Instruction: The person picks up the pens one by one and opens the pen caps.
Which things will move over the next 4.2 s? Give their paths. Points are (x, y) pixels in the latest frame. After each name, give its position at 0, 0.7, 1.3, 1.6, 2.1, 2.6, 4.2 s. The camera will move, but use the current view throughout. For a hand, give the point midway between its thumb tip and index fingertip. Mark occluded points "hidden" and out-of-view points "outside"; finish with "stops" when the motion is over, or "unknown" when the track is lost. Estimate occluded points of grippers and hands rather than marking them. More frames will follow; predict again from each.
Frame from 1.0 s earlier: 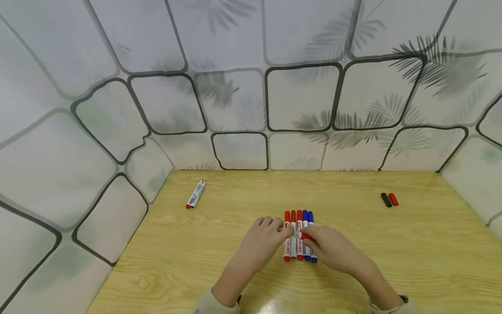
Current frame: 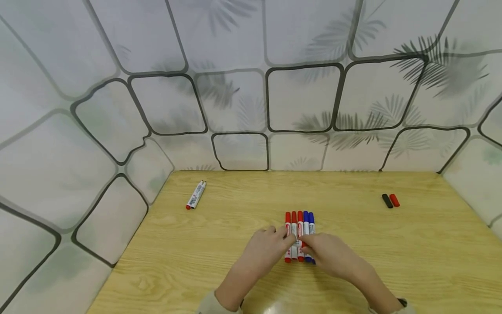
white marker with red tip: (298, 240) (294, 241) (292, 239) (289, 238) (287, 235) (289, 233) hidden
red marker cap: (304, 244) (300, 242) (301, 238) (300, 238) (300, 234) (302, 232) (357, 208)
right hand: (301, 250) (297, 245) (299, 237) (299, 238) (300, 234) (302, 233) (353, 211)

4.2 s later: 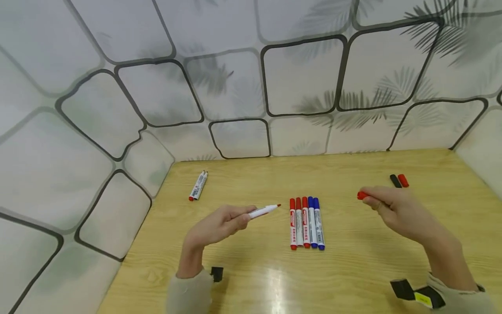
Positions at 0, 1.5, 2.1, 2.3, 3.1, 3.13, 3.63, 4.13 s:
white marker with red tip: hidden (246, 199) (235, 201) (230, 198) (202, 186) (200, 185) (186, 178) (189, 183)

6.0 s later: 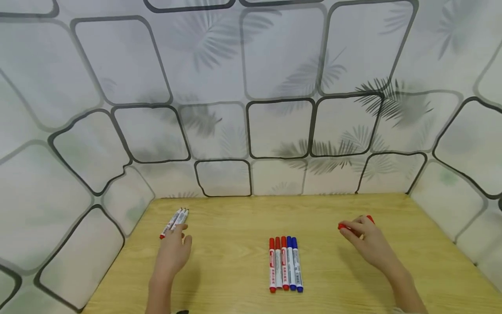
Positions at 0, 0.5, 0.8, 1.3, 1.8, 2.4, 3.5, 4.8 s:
red marker cap: (344, 227) (346, 228) (347, 230) (351, 233) (380, 235) (360, 219) stops
left hand: (187, 230) (192, 231) (194, 232) (193, 233) (196, 236) (194, 235) (195, 239) (197, 240)
right hand: (339, 227) (342, 229) (343, 229) (349, 228) (375, 228) (360, 225) (359, 223) (359, 221)

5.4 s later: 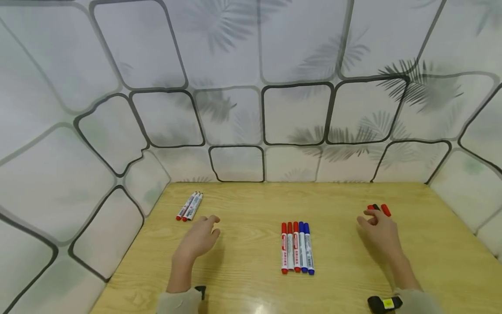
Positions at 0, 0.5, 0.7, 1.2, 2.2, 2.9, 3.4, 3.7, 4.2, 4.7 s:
white marker with red tip: (284, 252) (284, 252) (284, 252) (284, 252) (285, 252) (276, 236) (268, 235) (269, 228) (283, 227) (290, 232)
red marker cap: (284, 228) (284, 228) (284, 228) (284, 228) (285, 228) (281, 227) (278, 217) (284, 214) (300, 222) (306, 231)
left hand: (220, 225) (237, 228) (246, 230) (263, 238) (285, 257) (276, 251) (269, 243) (268, 237) (276, 232) (282, 233)
right hand: (360, 215) (353, 217) (352, 217) (348, 218) (332, 220) (325, 220) (323, 221) (321, 223) (307, 222) (305, 231)

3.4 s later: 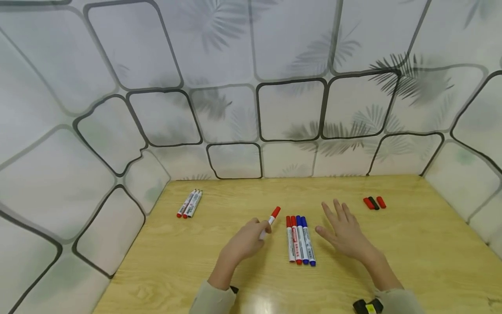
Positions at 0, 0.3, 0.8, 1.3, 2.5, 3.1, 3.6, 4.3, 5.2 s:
white marker with red tip: (266, 229) (267, 223) (280, 221) (286, 226) (288, 227) (288, 228) (286, 229) (288, 231) (287, 234)
red marker cap: (275, 212) (281, 209) (296, 216) (302, 224) (302, 225) (300, 226) (298, 227) (298, 231) (295, 234)
left hand: (266, 237) (266, 231) (273, 226) (279, 227) (289, 229) (288, 227) (283, 227) (283, 232) (286, 237)
right hand: (319, 215) (317, 217) (303, 216) (302, 225) (300, 226) (299, 227) (296, 228) (294, 232) (292, 236)

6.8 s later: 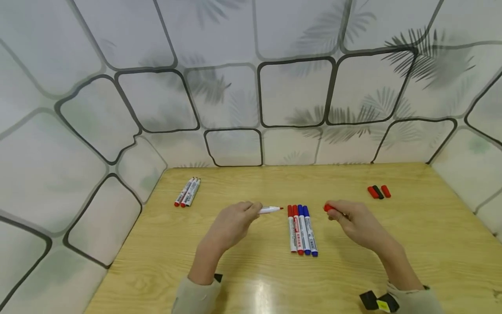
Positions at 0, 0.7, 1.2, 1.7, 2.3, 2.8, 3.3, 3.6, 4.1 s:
white marker with red tip: (263, 211) (256, 210) (240, 203) (220, 194) (206, 189) (202, 193) (202, 186) stops
red marker cap: (329, 208) (336, 209) (334, 210) (334, 211) (336, 211) (341, 209) stops
left hand: (255, 215) (254, 214) (242, 206) (225, 191) (208, 183) (205, 188) (202, 188) (199, 189) (196, 189)
right hand: (326, 212) (333, 212) (331, 213) (332, 214) (333, 214) (337, 211) (340, 211) stops

